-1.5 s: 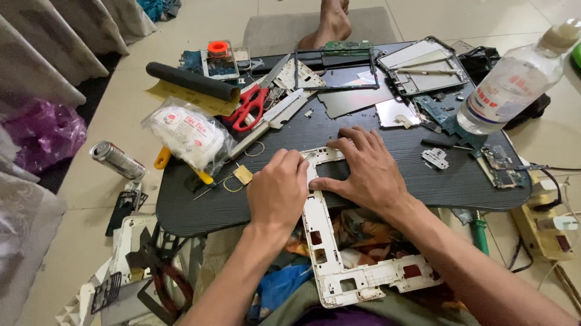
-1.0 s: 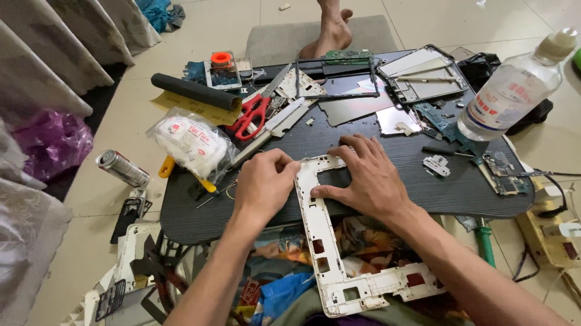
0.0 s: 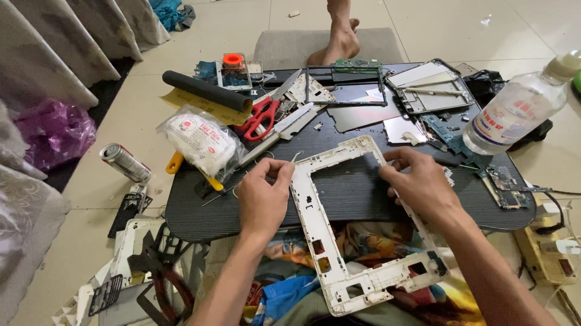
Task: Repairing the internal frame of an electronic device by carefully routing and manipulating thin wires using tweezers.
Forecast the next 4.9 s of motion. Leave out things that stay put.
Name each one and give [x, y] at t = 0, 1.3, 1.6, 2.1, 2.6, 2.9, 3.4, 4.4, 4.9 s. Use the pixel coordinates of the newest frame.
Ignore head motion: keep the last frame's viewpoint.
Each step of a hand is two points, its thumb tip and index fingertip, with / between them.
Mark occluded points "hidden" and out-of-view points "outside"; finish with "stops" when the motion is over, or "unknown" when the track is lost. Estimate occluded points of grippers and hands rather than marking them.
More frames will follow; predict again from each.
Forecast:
white plastic tablet frame: [365, 225] [400, 223] stops
curved metal tweezers: [295, 158] [322, 175] [324, 174] [322, 176] [321, 176] [320, 180] [316, 179] [315, 181] [312, 186]
left hand: [290, 167]/[291, 172] [313, 182]/[315, 184] [314, 183]/[316, 181] [317, 183]/[313, 184] [316, 181]/[313, 186] [316, 183]/[311, 187] [313, 187]/[313, 192] [309, 189]/[309, 193] [311, 195]/[309, 197]
right hand: [379, 174]/[382, 161] [320, 194]/[333, 160] stops

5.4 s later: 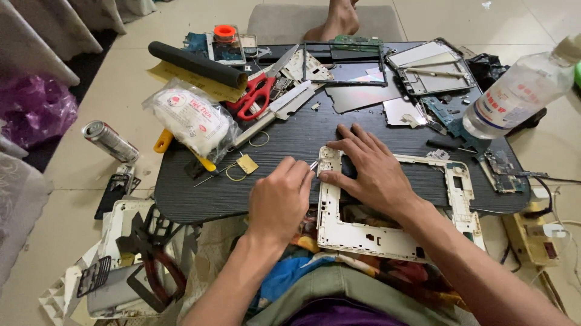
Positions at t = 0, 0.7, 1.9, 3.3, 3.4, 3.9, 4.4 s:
left hand: [311, 171]/[310, 174] [312, 176]/[310, 178] [308, 167]/[307, 171] [312, 165]/[308, 166] [313, 168]/[316, 167] [308, 159]/[306, 164] [305, 166]/[307, 168]

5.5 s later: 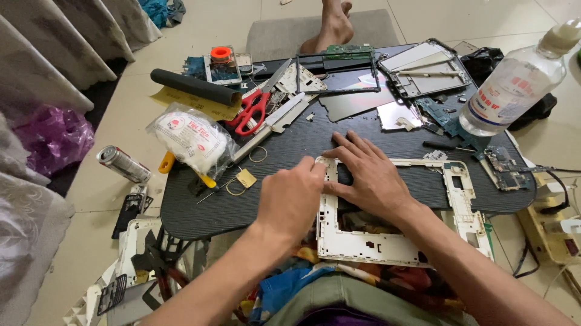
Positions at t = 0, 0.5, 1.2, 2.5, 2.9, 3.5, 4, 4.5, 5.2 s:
curved metal tweezers: hidden [313, 163] [316, 173] [314, 172] [313, 175] [318, 175] [318, 172] [319, 169] [317, 167]
right hand: [317, 190]/[324, 157] [314, 189]/[323, 154] [327, 173]/[331, 158] [350, 161]/[345, 157] [322, 184]/[337, 162] [322, 187]/[339, 161] stops

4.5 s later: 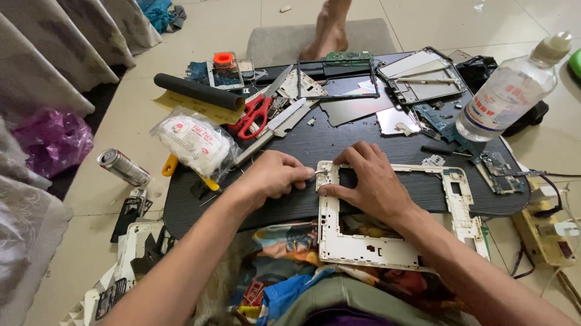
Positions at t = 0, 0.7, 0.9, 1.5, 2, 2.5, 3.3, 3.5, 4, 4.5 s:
curved metal tweezers: [317, 172] [315, 170] [311, 167] [315, 171] [318, 174] [316, 178] [309, 172] [314, 172] [316, 176] [308, 163]
right hand: [319, 191]/[337, 165] [318, 193]/[337, 166] [318, 191]/[337, 165] [319, 189]/[336, 164] [318, 191]/[337, 164] [321, 187]/[336, 158] [359, 167]/[362, 160] [358, 167]/[361, 161] [358, 166]/[361, 162] [360, 160]/[363, 156]

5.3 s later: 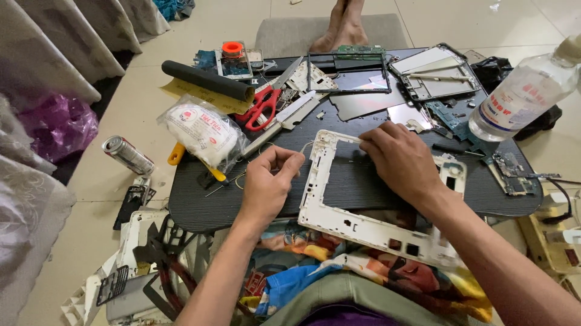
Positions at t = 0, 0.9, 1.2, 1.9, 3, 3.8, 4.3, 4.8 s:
white plastic tablet frame: [384, 197] [381, 195] [383, 195] [387, 174] [406, 212] [410, 224] stops
curved metal tweezers: [303, 149] [303, 148] [300, 146] [288, 140] [301, 151] [320, 185] stops
left hand: [301, 157]/[301, 161] [301, 159]/[301, 162] [298, 155]/[298, 160] [284, 147]/[286, 152] [299, 161]/[300, 165] [316, 191]/[315, 192] [314, 188]/[315, 190] [313, 186]/[313, 189]
right hand: [365, 143]/[366, 140] [355, 173]/[363, 159] [368, 154]/[352, 137] [336, 163]/[318, 169] [350, 237]/[343, 239] [328, 191]/[343, 155] stops

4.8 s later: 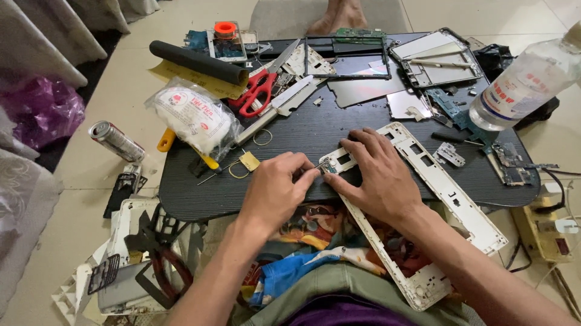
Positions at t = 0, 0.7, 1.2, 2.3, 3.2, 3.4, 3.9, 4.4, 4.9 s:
curved metal tweezers: [319, 168] [322, 168] [319, 166] [320, 166] [320, 164] [320, 166] [319, 168] [318, 168] [344, 167]
left hand: [314, 173]/[313, 176] [315, 176]/[316, 177] [311, 171]/[312, 175] [314, 172]/[314, 172] [314, 170]/[315, 171] [313, 172]/[313, 173] [312, 175]/[313, 178] [312, 175]/[314, 176] [338, 174]/[336, 175]
right hand: [327, 176]/[342, 140] [329, 175]/[343, 140] [328, 175]/[343, 140] [327, 181]/[342, 144] [327, 181]/[342, 145] [326, 183]/[341, 146] [326, 179]/[341, 145] [326, 179]/[340, 144] [338, 171]/[345, 158]

